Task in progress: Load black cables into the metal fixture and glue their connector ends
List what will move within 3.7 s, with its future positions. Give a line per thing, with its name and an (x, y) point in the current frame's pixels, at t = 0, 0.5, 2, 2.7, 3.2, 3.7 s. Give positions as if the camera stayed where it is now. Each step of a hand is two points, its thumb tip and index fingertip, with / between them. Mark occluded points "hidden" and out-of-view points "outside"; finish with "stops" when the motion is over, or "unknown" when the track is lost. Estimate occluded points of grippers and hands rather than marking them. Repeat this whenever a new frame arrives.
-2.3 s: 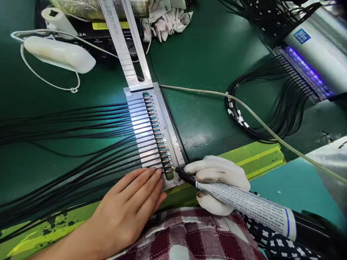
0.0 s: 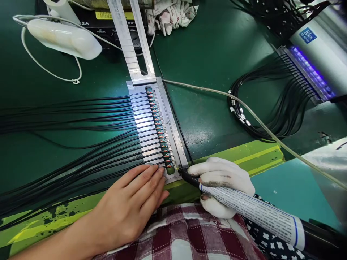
glue syringe with white label: (255, 209) (255, 210) (254, 209) (248, 202) (223, 12) outside
right hand: (201, 194)/(200, 189) (201, 194)/(200, 189) (201, 195)/(200, 189) (201, 197)/(202, 189) outside outside

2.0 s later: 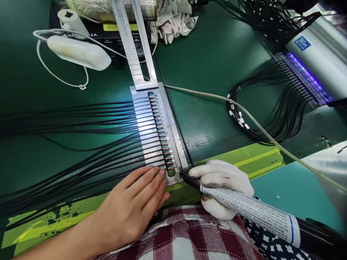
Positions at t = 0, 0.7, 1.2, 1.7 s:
glue syringe with white label: (252, 209) (246, 203) (221, 23) (160, 10)
right hand: (201, 196)/(200, 190) (201, 198)/(202, 190) outside/(202, 0) outside/(139, 3)

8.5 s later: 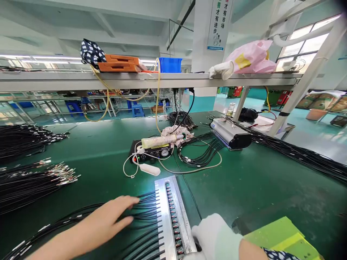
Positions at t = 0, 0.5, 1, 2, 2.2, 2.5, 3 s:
hinged metal fixture: (173, 220) (177, 201) (173, 200) (178, 215) (179, 217) stops
bundle of black cables: (117, 220) (123, 201) (121, 189) (120, 195) (115, 195) outside (126, 239)
left hand: (140, 207)/(144, 195) (164, 177)/(162, 173) (143, 209)/(145, 186) (117, 201)/(102, 213) (115, 204)/(108, 209) outside (127, 259)/(128, 251)
right hand: (184, 259)/(192, 245) (175, 151)/(177, 155) (176, 151)/(176, 150) (191, 214)/(187, 188) (191, 213)/(186, 188) (191, 213)/(186, 190) (193, 212)/(186, 192)

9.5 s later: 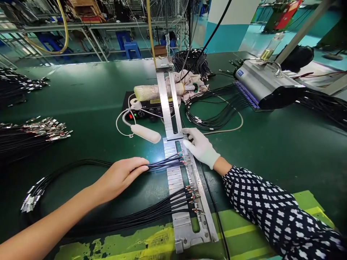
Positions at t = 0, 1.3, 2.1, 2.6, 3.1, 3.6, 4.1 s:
bundle of black cables: (119, 177) (136, 177) (140, 177) (133, 184) (138, 179) (139, 178) (130, 185)
left hand: (148, 167)/(147, 171) (157, 157)/(167, 151) (158, 152)/(170, 150) (159, 167)/(167, 158) (162, 154)/(169, 155) (162, 154)/(169, 155) (155, 165)/(168, 157)
right hand: (186, 142)/(181, 133) (200, 153)/(196, 144) (198, 151)/(191, 145) (198, 152)/(190, 148) (199, 155)/(192, 150) stops

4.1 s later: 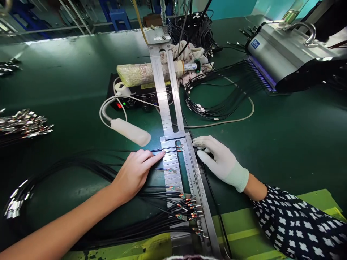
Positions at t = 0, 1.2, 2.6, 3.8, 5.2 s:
left hand: (149, 165)/(164, 155) (153, 169)/(164, 162) (153, 174)/(166, 165) (149, 172)/(165, 165) (149, 178)/(165, 170)
right hand: (200, 153)/(192, 148) (200, 159)/(188, 156) (203, 163)/(189, 159) (201, 161)/(191, 158) (204, 165)/(193, 162)

